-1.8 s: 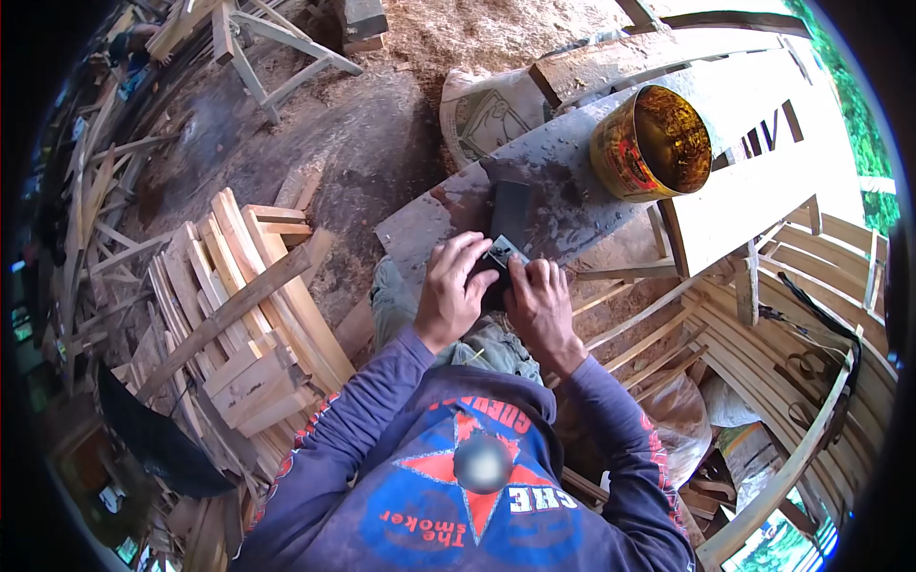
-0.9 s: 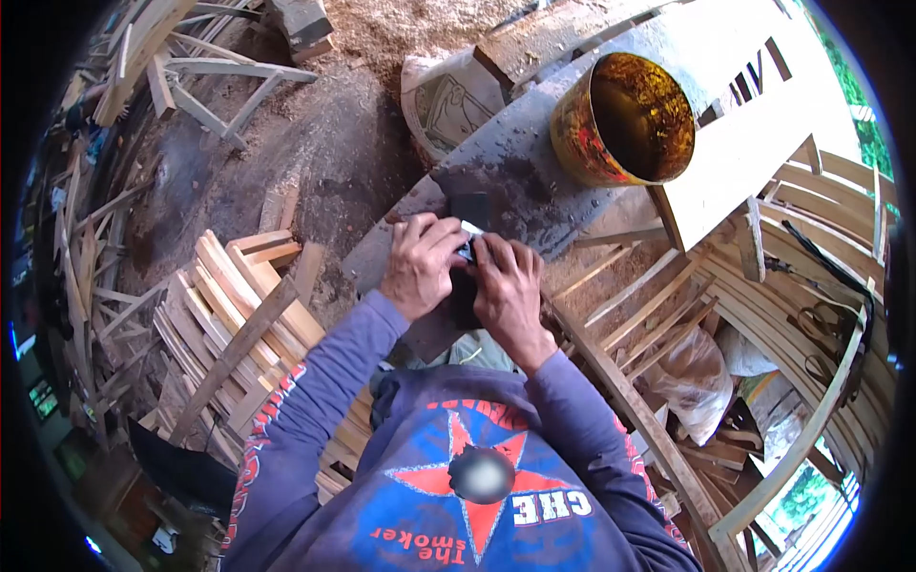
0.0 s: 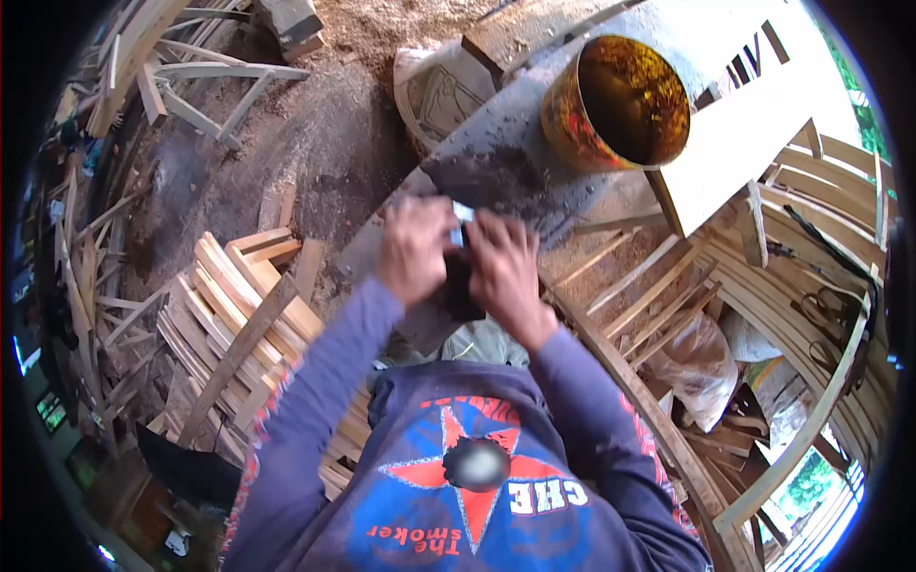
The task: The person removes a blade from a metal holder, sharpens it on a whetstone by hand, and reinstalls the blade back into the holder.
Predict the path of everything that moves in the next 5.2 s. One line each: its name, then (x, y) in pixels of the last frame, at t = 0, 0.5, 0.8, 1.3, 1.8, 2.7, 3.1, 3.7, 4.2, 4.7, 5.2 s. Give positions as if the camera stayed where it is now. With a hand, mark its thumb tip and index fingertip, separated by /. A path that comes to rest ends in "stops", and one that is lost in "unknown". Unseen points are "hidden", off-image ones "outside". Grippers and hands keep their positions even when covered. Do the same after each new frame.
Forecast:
metal blade sharpening holder with blades: (461, 223) (464, 262) (461, 257) (460, 251) (454, 201) (453, 204) (459, 250) (458, 248) (444, 206) (453, 245) (450, 248)
left hand: (451, 240)/(455, 224) (455, 280)/(457, 268) (454, 272)/(457, 256) (452, 268)/(453, 254) (444, 217)/(450, 199) (444, 213)/(447, 199) (452, 267)/(453, 251) (450, 263)/(450, 247) (436, 220)/(436, 203) (446, 260)/(449, 245) (441, 265)/(445, 252)
right hand: (473, 255)/(470, 225) (471, 291)/(471, 261) (471, 284)/(471, 255) (471, 284)/(470, 254) (469, 244)/(466, 212) (463, 233)/(464, 204) (470, 281)/(470, 251) (469, 276)/(469, 247) (457, 233)/(455, 203) (472, 272)/(463, 241) (466, 275)/(461, 246)

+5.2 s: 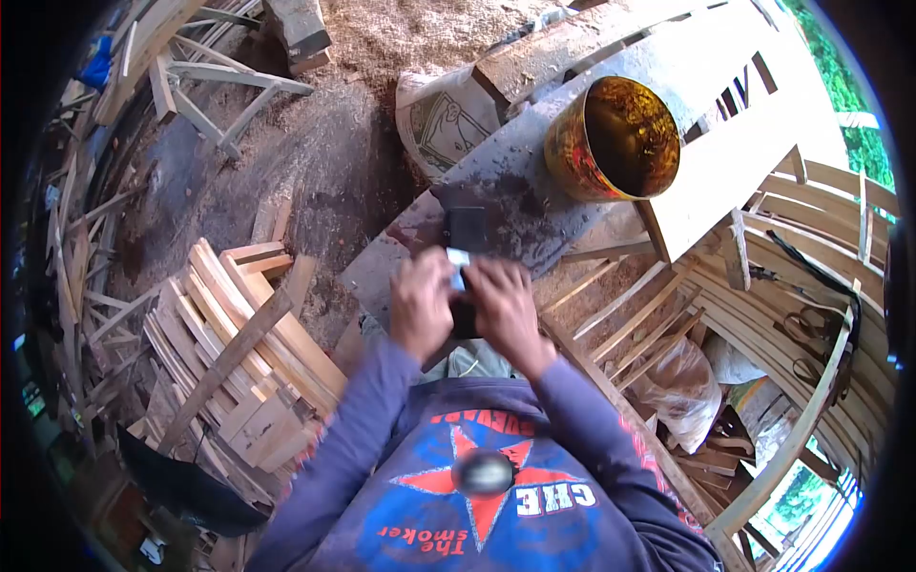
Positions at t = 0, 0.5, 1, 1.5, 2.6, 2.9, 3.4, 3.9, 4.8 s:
metal blade sharpening holder with blades: (457, 267) (444, 225) (456, 263) (462, 268) (442, 252) (440, 248) (437, 253) (455, 294) (455, 289)
left hand: (447, 283)/(451, 271) (441, 250)/(442, 235) (448, 273)/(448, 261) (460, 284)/(443, 256) (441, 268)/(432, 257) (444, 274)/(432, 262) (442, 268)/(428, 258) (458, 309)/(442, 302) (456, 301)/(443, 289)
right hand: (470, 293)/(468, 266) (459, 249)/(454, 219) (465, 283)/(464, 257) (484, 292)/(484, 255) (471, 277)/(463, 250) (470, 279)/(458, 251) (470, 271)/(454, 243) (481, 311)/(470, 284) (476, 305)/(470, 278)

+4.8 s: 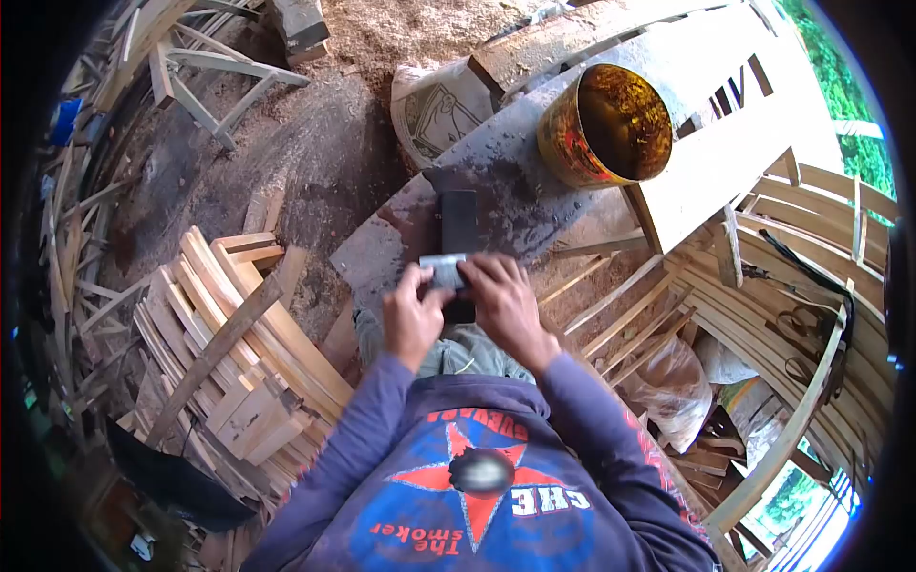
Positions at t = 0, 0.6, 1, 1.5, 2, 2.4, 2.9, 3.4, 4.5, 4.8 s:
metal blade sharpening holder with blades: (445, 272) (447, 262) (456, 255) (471, 262) (493, 276) (546, 326) (555, 388) (505, 389) (606, 289) (645, 267)
left hand: (446, 283)/(433, 271) (446, 279)/(434, 265) (454, 267)/(442, 252) (464, 275)/(456, 257) (488, 294)/(482, 269) (506, 301)/(500, 268) (543, 394)/(536, 377) (480, 334)/(472, 337) (616, 259)/(596, 231) (647, 234)/(624, 215)
right hand: (467, 288)/(460, 259) (471, 286)/(467, 256) (478, 273)/(478, 242) (490, 287)/(490, 261) (506, 312)/(513, 275) (552, 335)/(532, 319) (574, 383)/(540, 379) (521, 390)/(491, 378) (622, 280)/(580, 288) (654, 258)/(631, 266)

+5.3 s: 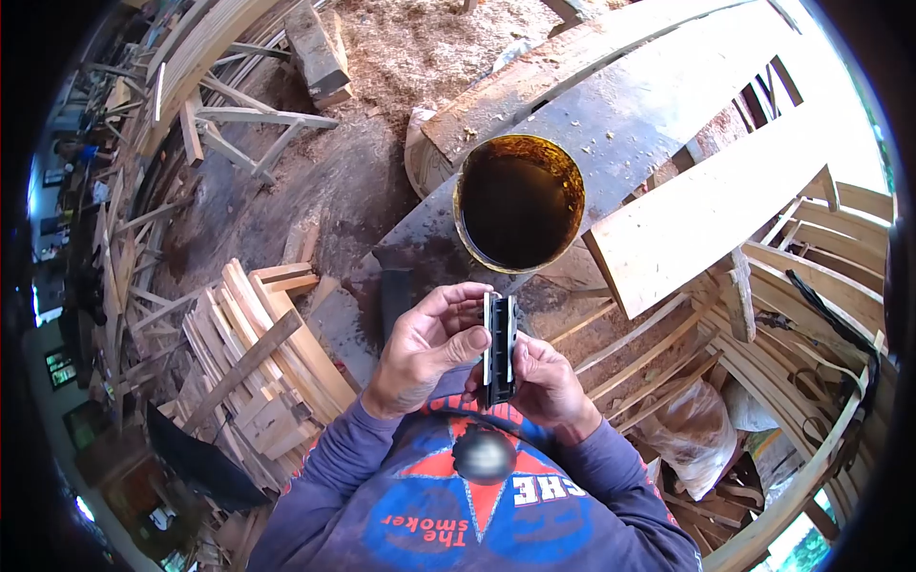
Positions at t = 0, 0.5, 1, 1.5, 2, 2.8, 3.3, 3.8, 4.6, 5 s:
metal blade sharpening holder with blades: (498, 350) (492, 353) (501, 366) (494, 373) (494, 379) (479, 372) (478, 367) (468, 376) (455, 361) (458, 353)
left hand: (481, 332)/(487, 288) (483, 356)/(477, 288) (481, 366)/(484, 300) (516, 372)/(505, 308) (493, 324)/(499, 319) (459, 299)/(472, 301) (456, 301)/(461, 308) (446, 306)/(449, 321) (459, 338)/(444, 281) (470, 351)/(448, 270)
right hand: (524, 342)/(477, 335) (517, 354)/(468, 342) (524, 366)/(475, 348) (514, 374)/(473, 359) (514, 376)/(475, 369) (510, 363)/(458, 359) (505, 350)/(457, 367) (495, 345)/(444, 368) (479, 346)/(441, 350) (483, 342)/(446, 338)

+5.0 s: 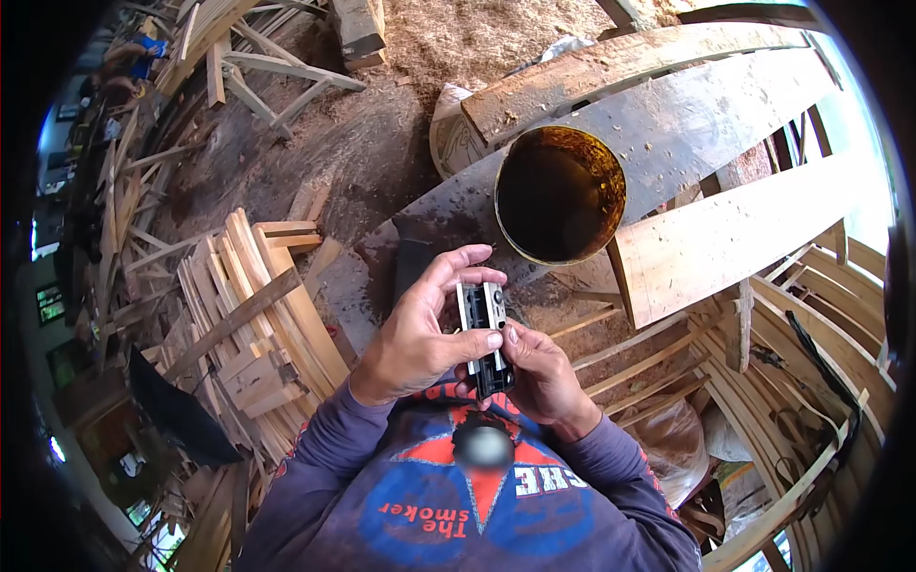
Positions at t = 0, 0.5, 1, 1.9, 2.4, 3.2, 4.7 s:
metal blade sharpening holder with blades: (484, 337) (518, 307) (458, 291) (382, 272) (389, 283) (386, 288) (387, 293)
left hand: (502, 338)/(485, 250) (465, 304)/(451, 215) (355, 305)/(368, 258) (347, 301)/(333, 264) (383, 300)/(363, 257) (397, 298)/(385, 278) (398, 305)/(385, 291)
right hand: (509, 330)/(470, 320) (529, 309)/(511, 290) (554, 198)/(564, 191) (405, 293)/(390, 267) (405, 309)/(397, 287) (407, 317)/(396, 287) (414, 319)/(401, 291)

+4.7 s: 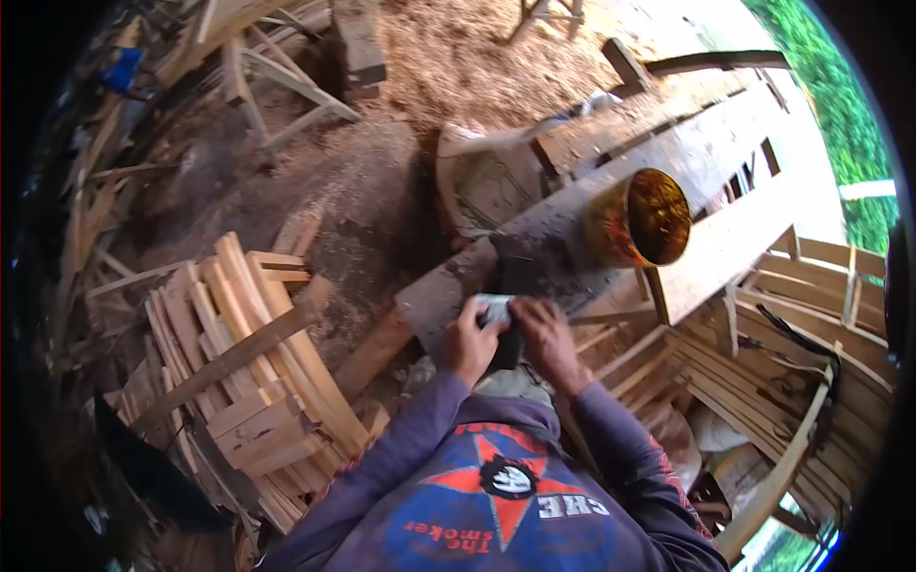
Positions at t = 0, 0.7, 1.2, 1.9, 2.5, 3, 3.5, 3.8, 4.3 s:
metal blade sharpening holder with blades: (494, 309) (490, 286) (496, 315) (497, 280) (502, 278) (502, 327) (505, 282) (506, 286) (500, 313)
left hand: (505, 319)/(487, 307) (505, 301)/(486, 291) (506, 321)/(488, 307) (504, 299)/(487, 289) (510, 287)/(491, 274) (508, 331)/(493, 308) (511, 292)/(497, 275) (511, 295)/(493, 280) (511, 326)/(494, 311)
right hand: (527, 330)/(514, 304) (527, 308)/(511, 280) (530, 323)/(514, 297) (530, 316)/(516, 285) (528, 307)/(517, 283) (526, 338)/(518, 315) (526, 306)/(520, 283) (530, 312)/(522, 288) (530, 334)/(520, 306)

